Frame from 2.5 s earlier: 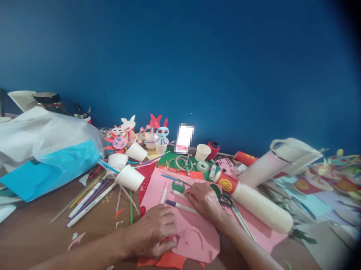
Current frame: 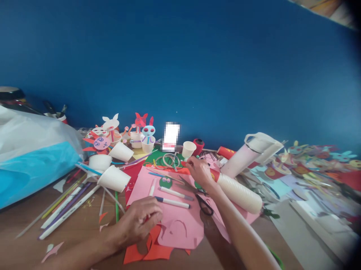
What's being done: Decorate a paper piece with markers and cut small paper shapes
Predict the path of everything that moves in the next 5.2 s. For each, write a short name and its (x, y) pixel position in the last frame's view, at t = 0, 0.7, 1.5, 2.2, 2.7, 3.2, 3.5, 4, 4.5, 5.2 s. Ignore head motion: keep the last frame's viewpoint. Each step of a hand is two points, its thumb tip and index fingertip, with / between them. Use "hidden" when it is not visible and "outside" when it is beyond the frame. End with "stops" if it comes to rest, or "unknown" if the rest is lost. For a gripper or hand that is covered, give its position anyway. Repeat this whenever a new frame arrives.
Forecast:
small red paper circle: hidden (159, 201) (154, 190) (149, 185) (149, 185) (149, 185) (148, 186) (157, 173) (159, 171) (160, 171)
black-handled scissors: (197, 196) (197, 196) (197, 196) (197, 196) (197, 196) (196, 192) (197, 192) (187, 176) (168, 184) (166, 188)
left hand: (159, 214)/(161, 222) (159, 200)/(156, 200) (153, 189)/(150, 195) (150, 186)/(148, 188) (150, 186)/(146, 190) (151, 186)/(148, 189) (151, 186)/(148, 190) (157, 174)/(155, 179) (159, 175)/(157, 178) (160, 176)/(158, 178)
right hand: (189, 164)/(188, 164) (165, 198)/(165, 200) (182, 195)/(181, 195) (178, 198)/(178, 200) (201, 185)/(197, 186) (205, 199)/(199, 188) (208, 202)/(200, 190) (197, 195)/(182, 177) (170, 196)/(163, 188) (166, 204)/(161, 192)

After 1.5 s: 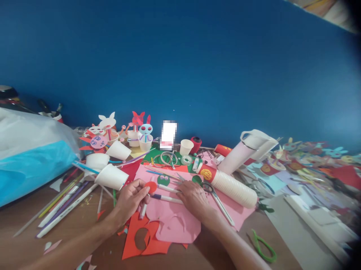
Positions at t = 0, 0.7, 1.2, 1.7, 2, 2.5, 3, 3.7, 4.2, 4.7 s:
small red paper circle: (151, 187) (147, 183) (146, 183) (146, 183) (146, 183) (155, 171) (157, 169) stops
black-handled scissors: (183, 181) (183, 181) (183, 181) (193, 189) (194, 189) (184, 173) (166, 182) (163, 185) stops
left hand: (150, 187)/(147, 193) (148, 184)/(146, 185) (148, 184)/(144, 187) (148, 184)/(146, 187) (148, 183)/(146, 187) (154, 172)/(152, 176) (156, 173)/(154, 175) (157, 173)/(155, 175) (158, 176)/(158, 179) (159, 176)/(157, 180)
right hand: (179, 193)/(179, 192) (176, 195)/(175, 197) (198, 182)/(195, 183) (202, 196)/(196, 185) (205, 199)/(197, 187) (193, 191)/(178, 175) (167, 193)/(160, 186) (163, 200)/(159, 189) stops

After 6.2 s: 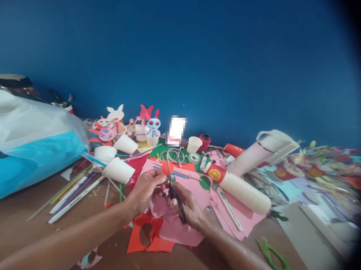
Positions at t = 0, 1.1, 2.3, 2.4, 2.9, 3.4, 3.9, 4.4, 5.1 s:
right hand: (172, 201)/(165, 188) (170, 201)/(164, 191) (172, 201)/(165, 194) (172, 201)/(166, 195) (173, 201)/(166, 194) (172, 199)/(166, 193) (169, 202)/(165, 195) (171, 198)/(166, 192) (169, 202)/(163, 196)

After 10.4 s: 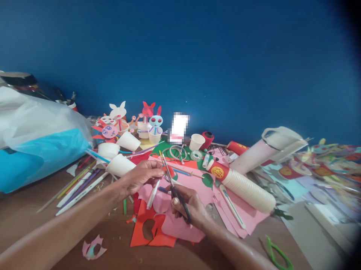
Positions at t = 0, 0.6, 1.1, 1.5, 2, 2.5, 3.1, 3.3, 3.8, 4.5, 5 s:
black-handled scissors: (172, 185) (170, 187) (171, 186) (170, 187) (170, 188) (169, 188) (169, 189) (169, 190) (187, 172) stops
left hand: (165, 173)/(163, 175) (161, 176)/(159, 177) (162, 172)/(160, 174) (159, 172)/(158, 175) (160, 173)/(156, 174) (158, 174)/(156, 175) (157, 175)/(155, 176) (157, 175)/(155, 176) (169, 174)/(168, 178) (173, 179)/(172, 184) (162, 180)/(165, 178)
right hand: (172, 200)/(166, 192) (170, 201)/(165, 194) (171, 201)/(165, 192) (170, 202)/(165, 193) (170, 203)/(165, 195) (170, 204)/(164, 194) (171, 203)/(166, 197) (171, 204)/(167, 197) (181, 190)/(181, 174) (182, 189)/(183, 173) (193, 179)/(189, 173)

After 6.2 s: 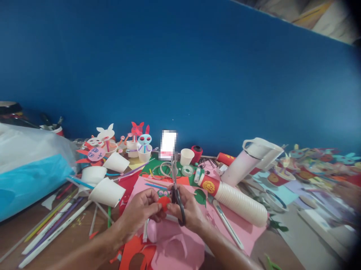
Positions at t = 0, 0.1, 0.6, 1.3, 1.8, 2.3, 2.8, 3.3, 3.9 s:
small red paper circle: (164, 202) (164, 203) (163, 203) (165, 206) (165, 210) (164, 207) (163, 204) (153, 183) (154, 185)
black-handled scissors: (175, 186) (174, 187) (173, 187) (174, 186) (174, 187) (174, 187) (172, 189) (169, 194) (160, 203)
left hand: (165, 204)/(158, 204) (164, 205)/(158, 205) (164, 206)/(161, 207) (166, 202)/(163, 211) (165, 214)/(162, 219) (166, 214)/(164, 219) (167, 210)/(167, 213) (155, 187)/(153, 193) (156, 188)/(155, 199)
right hand: (167, 210)/(170, 191) (167, 211)/(169, 192) (170, 210)/(168, 193) (167, 209)/(170, 192) (169, 208)/(170, 192) (167, 212)/(169, 193) (166, 211)/(168, 195) (167, 208)/(164, 198) (159, 223)/(154, 211)

